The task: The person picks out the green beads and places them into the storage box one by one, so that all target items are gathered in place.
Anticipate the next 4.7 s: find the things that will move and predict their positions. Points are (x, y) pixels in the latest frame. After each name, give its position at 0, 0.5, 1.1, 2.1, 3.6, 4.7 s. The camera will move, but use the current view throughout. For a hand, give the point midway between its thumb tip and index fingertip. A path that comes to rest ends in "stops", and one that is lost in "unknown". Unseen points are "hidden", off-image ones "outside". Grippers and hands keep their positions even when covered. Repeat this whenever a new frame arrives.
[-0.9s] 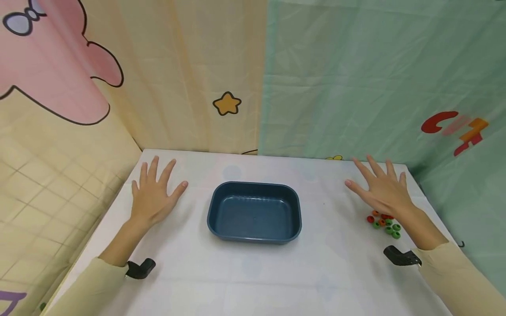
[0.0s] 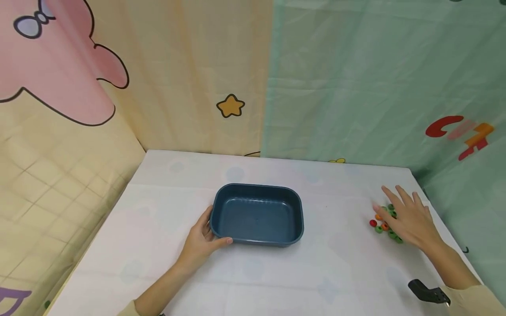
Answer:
green bead: hidden (404, 220) (404, 220) (411, 217) (333, 188) (278, 183)
right hand: (380, 198) (399, 210) (409, 224) (411, 220) (332, 191) (276, 186)

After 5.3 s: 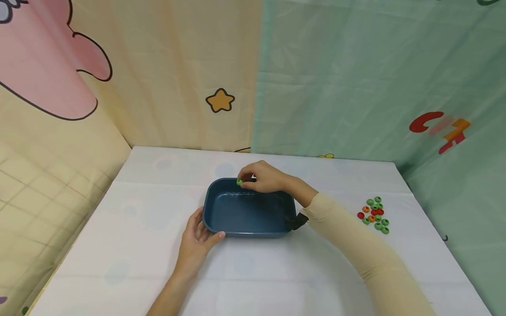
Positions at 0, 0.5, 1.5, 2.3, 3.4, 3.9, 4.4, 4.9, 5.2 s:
green bead: (240, 182) (221, 200) stops
right hand: (237, 185) (229, 184) (262, 185) (299, 186) (352, 193) (382, 206) (391, 223) (387, 225) (387, 224)

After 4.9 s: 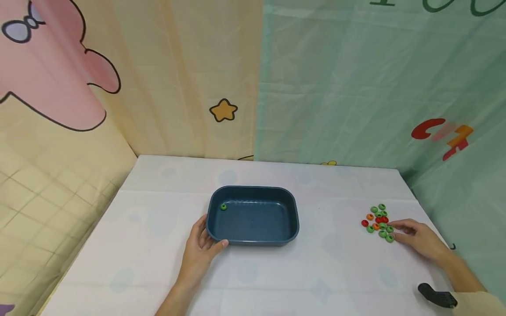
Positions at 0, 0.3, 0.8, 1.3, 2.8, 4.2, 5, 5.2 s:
green bead: (390, 229) (392, 227) (386, 217) (366, 210) (292, 188) (236, 189) (230, 202) (230, 202)
right hand: (392, 232) (391, 231) (384, 221) (363, 214) (290, 191) (234, 193) stops

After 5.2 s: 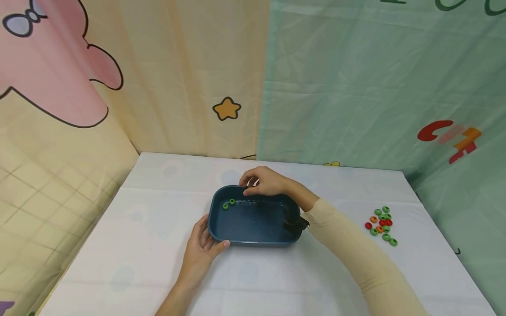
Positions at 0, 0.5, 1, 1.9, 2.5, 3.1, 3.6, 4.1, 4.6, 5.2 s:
green bead: (393, 242) (393, 242) (393, 242) (393, 242) (393, 242) (393, 242) (395, 241) (394, 229) (383, 216) (359, 207)
right hand: (240, 191) (254, 192) (271, 190) (311, 192) (355, 204) (391, 231) (393, 244) (391, 233) (377, 220) (355, 209)

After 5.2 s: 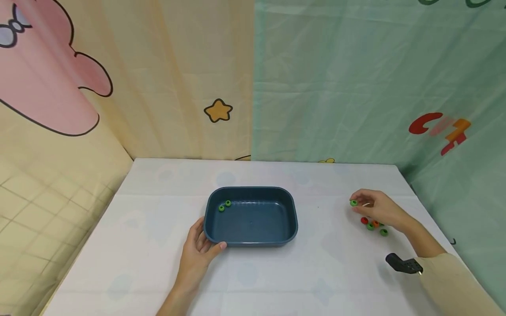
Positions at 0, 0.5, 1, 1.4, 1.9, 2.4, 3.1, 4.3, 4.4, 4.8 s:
green bead: (353, 203) (326, 195) (305, 187) (285, 185) (260, 188) (243, 188) (236, 239) stops
right hand: (350, 205) (325, 199) (303, 191) (282, 190) (256, 192) (240, 193) (247, 189) (319, 199) (326, 201) (345, 209)

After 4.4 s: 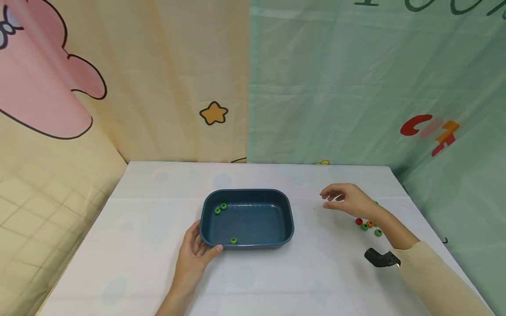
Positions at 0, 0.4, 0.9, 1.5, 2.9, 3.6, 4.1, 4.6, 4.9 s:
green bead: (378, 233) (378, 233) (378, 233) (378, 233) (365, 220) (347, 210) (326, 202) (306, 192) (290, 189)
right hand: (321, 202) (340, 209) (363, 218) (381, 231) (365, 224) (345, 214) (325, 206) (305, 197) (288, 194)

